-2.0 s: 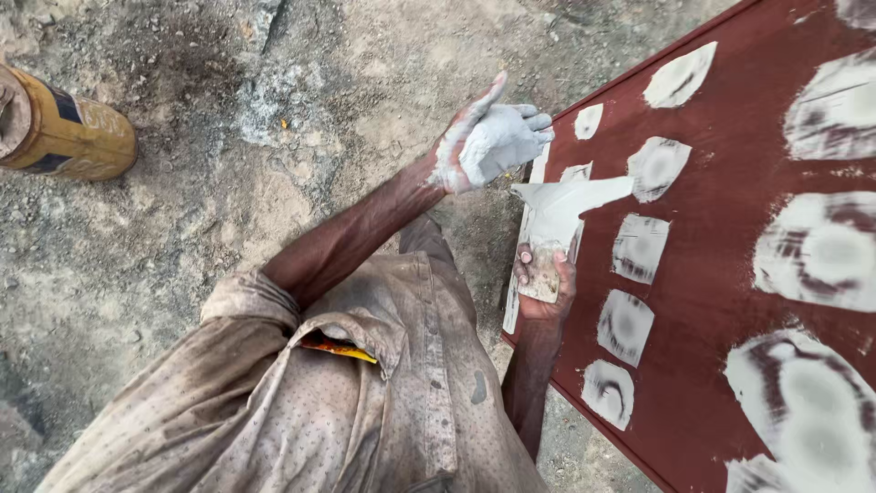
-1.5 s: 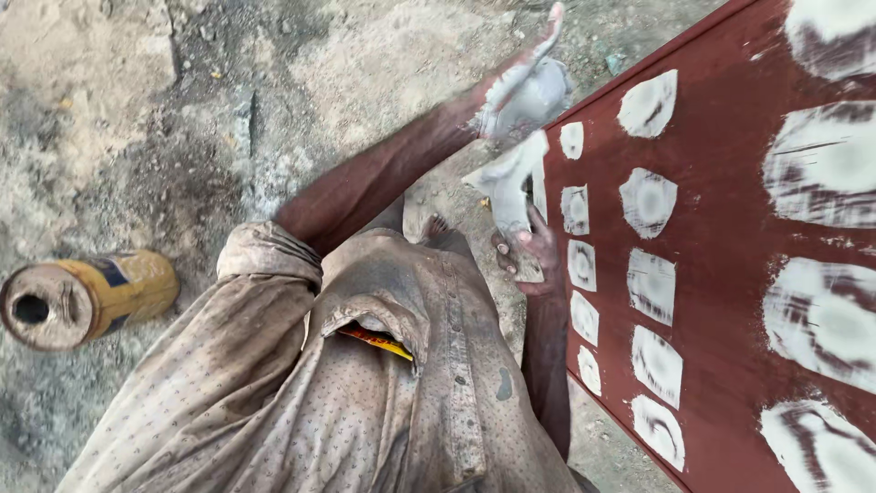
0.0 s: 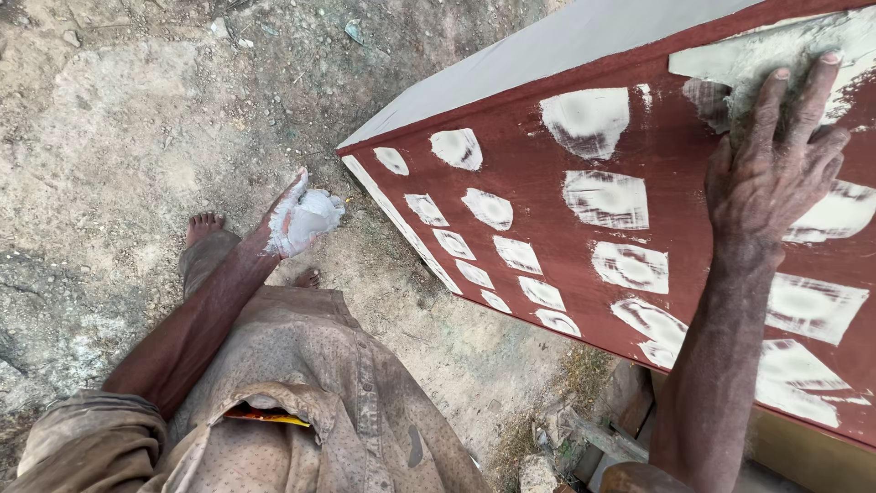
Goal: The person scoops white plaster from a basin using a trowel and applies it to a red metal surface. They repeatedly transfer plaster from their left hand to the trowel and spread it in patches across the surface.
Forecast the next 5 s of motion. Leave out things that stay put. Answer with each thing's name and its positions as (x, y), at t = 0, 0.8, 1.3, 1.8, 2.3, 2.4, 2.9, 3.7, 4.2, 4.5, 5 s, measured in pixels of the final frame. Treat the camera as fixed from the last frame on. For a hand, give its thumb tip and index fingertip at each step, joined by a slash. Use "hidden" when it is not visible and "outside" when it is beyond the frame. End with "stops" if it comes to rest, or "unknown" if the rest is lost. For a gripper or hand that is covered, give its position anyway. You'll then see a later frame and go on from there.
left hand: (308, 148)/(339, 177) (319, 127)/(359, 161) (319, 100)/(370, 152) (308, 85)/(358, 134) (432, 60)/(480, 113) (453, 72)/(499, 123) (490, 123)/(498, 156) (298, 72)/(354, 124) (224, 69)/(287, 124) (230, 67)/(286, 119) (378, 55)/(420, 108)
right hand: (745, 150)/(777, 89) (610, 164)/(678, 142) (662, 152)/(727, 147) (625, 137)/(689, 132) (487, 205)/(538, 179) (424, 224)/(468, 183) (422, 278)/(460, 244) (646, 129)/(736, 137) (648, 112)/(720, 128) (594, 113)/(655, 133) (516, 147)/(576, 137)

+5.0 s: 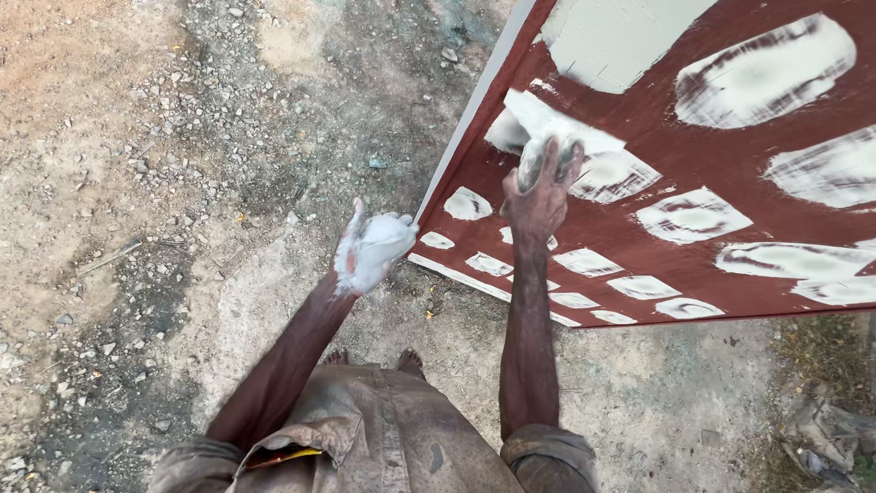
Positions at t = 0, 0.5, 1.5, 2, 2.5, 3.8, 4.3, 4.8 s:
left hand: (353, 186)/(404, 201) (393, 166)/(458, 168) (315, 227)/(364, 227) (337, 174)/(381, 178) (381, 199)/(459, 216) (356, 247)/(400, 265) (337, 259)/(375, 277) (376, 234)/(417, 256)
right hand: (516, 176)/(562, 136) (452, 312)/(470, 266) (623, 110)/(683, 61) (529, 197)/(567, 168) (430, 320)/(453, 272) (666, 138)/(749, 120) (609, 136)/(680, 130) (566, 194)/(610, 168)

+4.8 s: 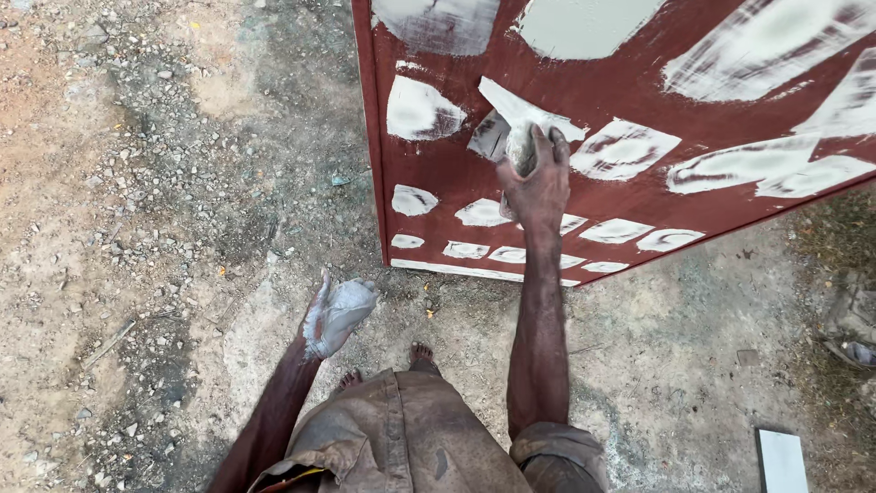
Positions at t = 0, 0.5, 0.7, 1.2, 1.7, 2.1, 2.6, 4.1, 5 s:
left hand: (325, 257)/(375, 266) (310, 266)/(360, 267) (308, 271)/(356, 275) (325, 222)/(373, 228) (416, 196)/(467, 209) (397, 194)/(443, 206) (410, 240)/(468, 228) (407, 266)/(451, 272) (433, 242)/(475, 255)
right hand: (503, 163)/(539, 124) (573, 43)/outside (572, 52)/outside (495, 171)/(530, 135) (501, 308)/(484, 300) (503, 344)/(460, 326) (452, 351)/(467, 294) (678, 112)/(761, 69) (577, 190)/(622, 147)

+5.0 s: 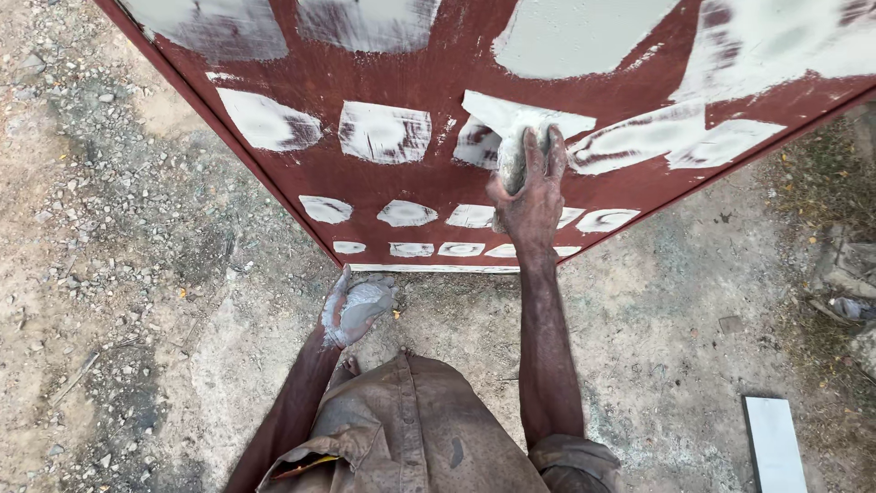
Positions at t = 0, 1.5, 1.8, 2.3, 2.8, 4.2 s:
left hand: (349, 251)/(395, 260) (371, 178)/(437, 179) (392, 202)/(456, 183) (468, 175)/(517, 199) (432, 212)/(482, 217) (448, 258)/(484, 247)
right hand: (496, 179)/(533, 129) (580, 240)/(533, 223) (464, 300)/(473, 255) (488, 322)/(501, 275) (721, 117)/(795, 45) (649, 153)/(698, 103)

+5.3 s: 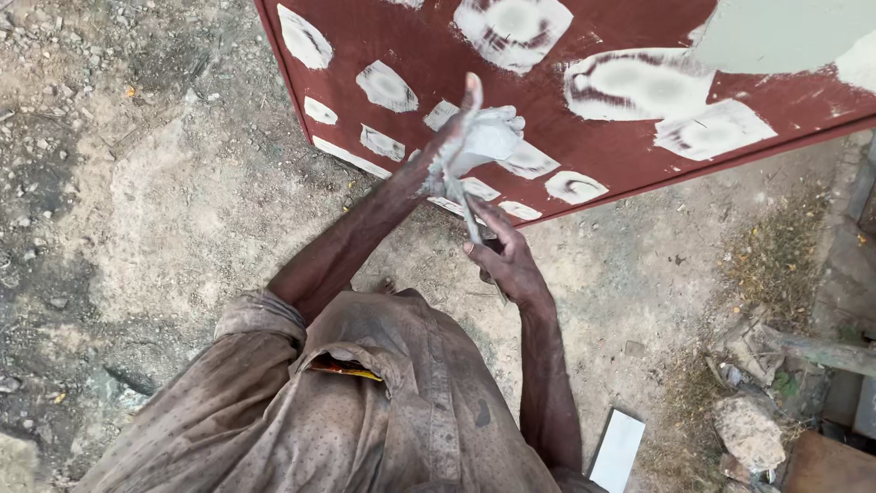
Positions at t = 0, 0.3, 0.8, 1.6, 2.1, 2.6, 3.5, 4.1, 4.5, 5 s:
left hand: (472, 64)/(523, 109) (419, 60)/(473, 94) (406, 129)/(450, 148) (428, 142)/(468, 158) (456, 123)/(528, 139) (391, 97)/(466, 86) (404, 122)/(446, 130) (421, 110)/(467, 128) (444, 113)/(516, 136) (418, 64)/(497, 74)
right hand: (471, 251)/(480, 206) (622, 172)/(660, 137) (751, 59)/outside (655, 141)/(725, 107) (612, 259)/(572, 224) (495, 248)/(504, 197) (698, 86)/outside (633, 183)/(685, 141) (596, 254)/(570, 223) (477, 240)/(506, 190)

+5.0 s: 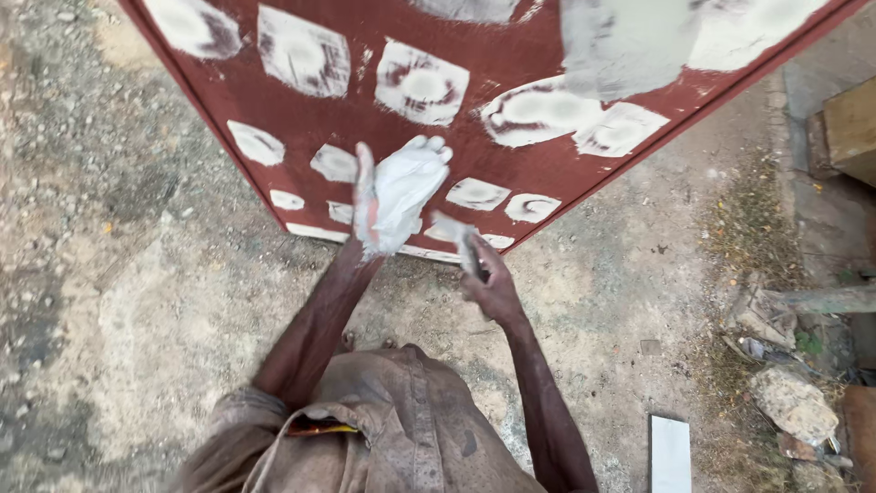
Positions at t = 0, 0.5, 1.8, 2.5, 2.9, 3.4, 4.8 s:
left hand: (356, 139)/(426, 130) (361, 119)/(431, 139) (315, 187)/(364, 203) (391, 132)/(463, 137) (350, 93)/(416, 107) (319, 187)/(375, 201) (440, 157)/(492, 177)
right hand: (455, 277)/(469, 226) (493, 262)/(475, 246) outside/(676, 22) (414, 252)/(446, 208) (520, 197)/(542, 179) (729, 79)/(738, 68) (507, 297)/(543, 257)

